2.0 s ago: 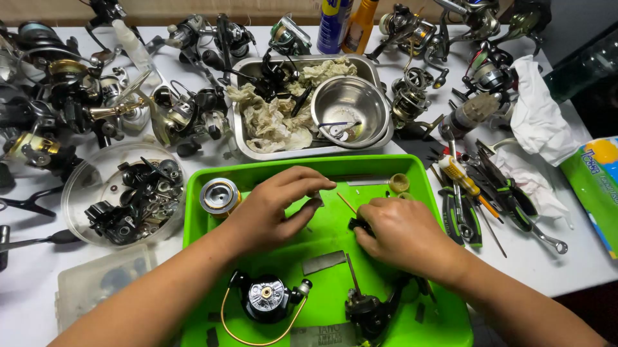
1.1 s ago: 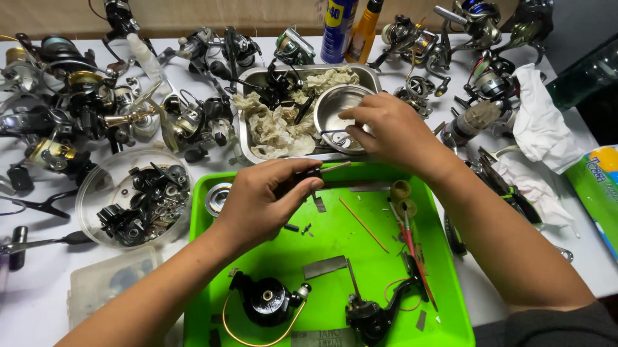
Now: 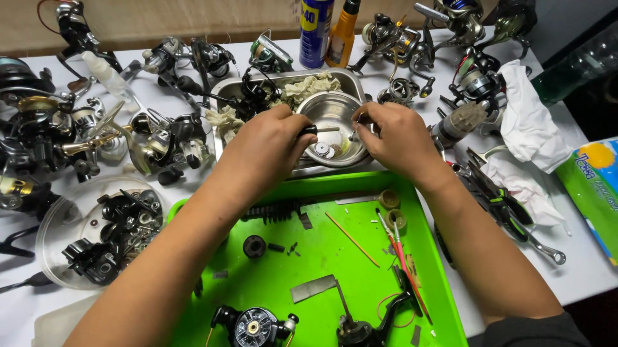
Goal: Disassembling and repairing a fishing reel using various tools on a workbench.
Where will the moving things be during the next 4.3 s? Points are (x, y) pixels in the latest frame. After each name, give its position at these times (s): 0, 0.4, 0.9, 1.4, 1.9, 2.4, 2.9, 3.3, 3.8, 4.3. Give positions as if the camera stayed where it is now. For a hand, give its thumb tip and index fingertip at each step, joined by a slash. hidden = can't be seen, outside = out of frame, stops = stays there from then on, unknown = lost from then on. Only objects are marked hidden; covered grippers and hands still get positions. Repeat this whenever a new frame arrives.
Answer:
small blue brush: (361, 118) (380, 114) (361, 133) (348, 141) (370, 125) (369, 130) (368, 131) (377, 128) (370, 134) (362, 137)
right hand: (357, 128)/(357, 116) (378, 113)/(375, 108) (360, 132)/(355, 131) (345, 142)/(342, 139) (377, 126)/(370, 128) (370, 131)/(363, 131) (361, 132)/(357, 130) (372, 128)/(366, 126) (364, 134)/(360, 133) (359, 137)/(354, 136)

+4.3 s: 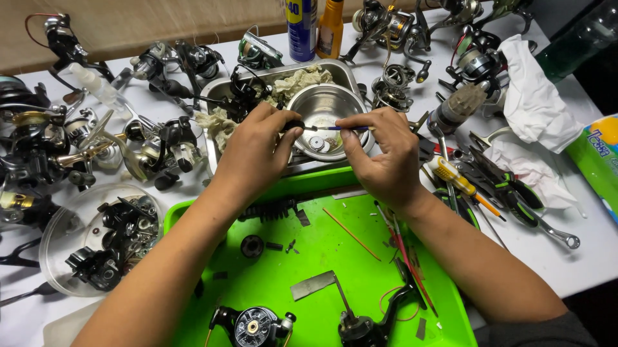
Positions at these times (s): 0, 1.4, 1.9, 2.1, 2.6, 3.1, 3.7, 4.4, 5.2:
black reel handle with metal shaft: (295, 126) (295, 131) (267, 106) (244, 89) (171, 138) (196, 148) (214, 166) (222, 172) (217, 161)
small blue brush: (340, 128) (340, 134) (348, 139) (347, 148) (341, 159) stops
crumpled stained tissue: hidden hidden (244, 155) (244, 155) (213, 156) (216, 135) (105, 192) (163, 194) (210, 167)
left hand: (296, 129)/(299, 118) (294, 126)/(290, 124) (270, 116)/(275, 97) (248, 98)/(252, 83) (160, 146)/(166, 130) (195, 157)/(194, 139) (220, 167)/(222, 155) (231, 169)/(232, 161) (222, 168)/(218, 153)
right hand: (346, 128)/(340, 128) (339, 138)/(334, 133) (350, 138)/(352, 131) (351, 132)/(354, 126) (253, 157)/(263, 149) (273, 120)/(270, 102) (241, 172)/(231, 173) (247, 164)/(245, 160) (280, 128)/(279, 131)

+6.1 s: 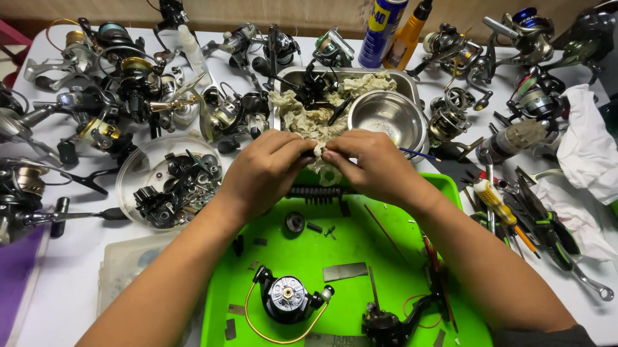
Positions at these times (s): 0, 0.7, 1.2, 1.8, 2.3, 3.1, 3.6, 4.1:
black reel handle with metal shaft: (308, 153) (303, 152) (304, 146) (296, 140) (299, 142) (275, 118) (298, 138) (327, 167)
crumpled stained tissue: (323, 164) (322, 156) (327, 152) (330, 148) (331, 150) (335, 72) (308, 126) (308, 126)
left hand: (310, 155)/(312, 144) (308, 154)/(305, 149) (305, 152)/(302, 140) (293, 146)/(296, 132) (295, 145)/(303, 131) (273, 126)/(278, 108) (294, 150)/(300, 129) (320, 181)/(327, 158)
right hand: (326, 152)/(320, 150) (329, 152)/(327, 149) (334, 145)/(332, 145) (339, 139)/(332, 139) (343, 136)/(334, 139) (352, 86)/(350, 71) (405, 119)/(404, 110) (400, 218)/(401, 215)

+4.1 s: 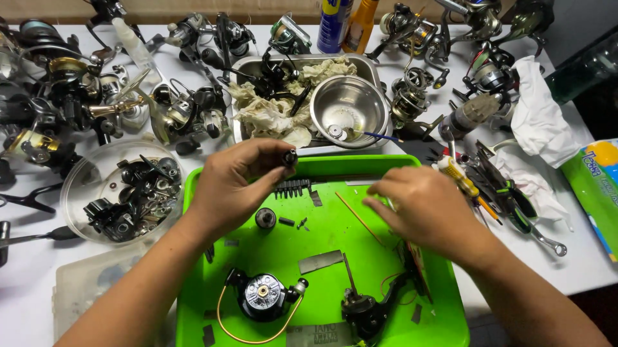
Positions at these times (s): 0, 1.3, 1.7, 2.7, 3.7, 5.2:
black reel handle with metal shaft: (290, 158) (306, 182) stops
thin wooden stick: (359, 219) (367, 163) (365, 174) (370, 183) (360, 181) (362, 157)
left hand: (284, 173)/(288, 149) (308, 190)/(318, 175) (308, 192)/(318, 174) (310, 190)/(317, 174) (306, 191)/(309, 170) (305, 189)/(310, 168)
right hand: (370, 202)/(370, 199) (347, 173)/(356, 168) (345, 183)/(354, 177) (349, 187)/(359, 184) (334, 184)/(334, 181) (344, 165)/(349, 161)

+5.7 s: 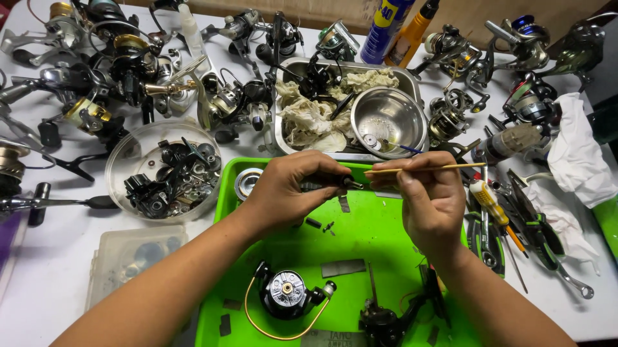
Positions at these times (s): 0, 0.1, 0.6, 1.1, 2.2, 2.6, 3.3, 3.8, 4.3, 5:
black reel handle with metal shaft: (347, 182) (345, 181) (344, 180) (343, 181) (345, 181) (344, 181) (344, 182) (341, 178) (342, 180) (331, 163)
thin wooden stick: (425, 169) (423, 174) (411, 193) (407, 195) (415, 175) (407, 175) (409, 174) (403, 182) (404, 188) (442, 150)
left hand: (344, 192)/(348, 173) (341, 190)/(345, 170) (340, 188)/(345, 170) (342, 189)/(349, 170) (342, 186)/(351, 171) (342, 187)/(351, 172) (342, 190)/(350, 175) (337, 184)/(348, 167) (343, 183)/(349, 171) (331, 172)/(339, 154)
right hand: (403, 173)/(411, 171) (398, 177)/(406, 175) (376, 190)/(384, 188) (373, 185)/(378, 187) (390, 177)/(393, 179) (385, 177)/(388, 176) (380, 182)/(381, 179) (371, 183)/(375, 182) (374, 188)/(378, 187) (414, 156)/(413, 151)

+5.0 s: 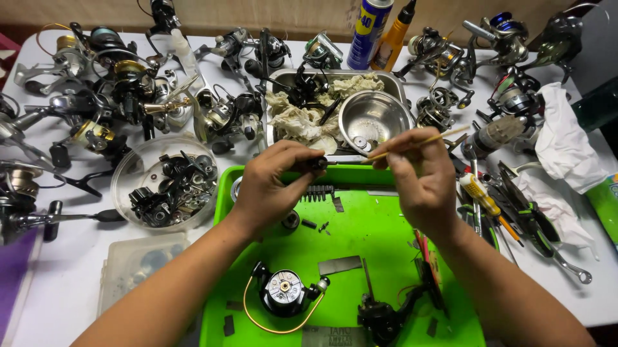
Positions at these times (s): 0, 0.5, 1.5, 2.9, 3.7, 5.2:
black reel handle with metal shaft: (318, 164) (309, 159) (326, 175) (331, 175) (332, 173) hidden
thin wooden stick: (415, 145) (374, 78) (366, 137) stops
left hand: (319, 172)/(325, 155) (309, 167)/(315, 147) (322, 185)/(333, 165) (331, 181)/(334, 167) (328, 180)/(329, 166) (260, 163)/(266, 145)
right hand: (394, 152)/(393, 148) (369, 102)/(371, 100) (348, 176)/(345, 165) (362, 170)/(363, 173) (361, 171)/(365, 173) (302, 124)/(309, 124)

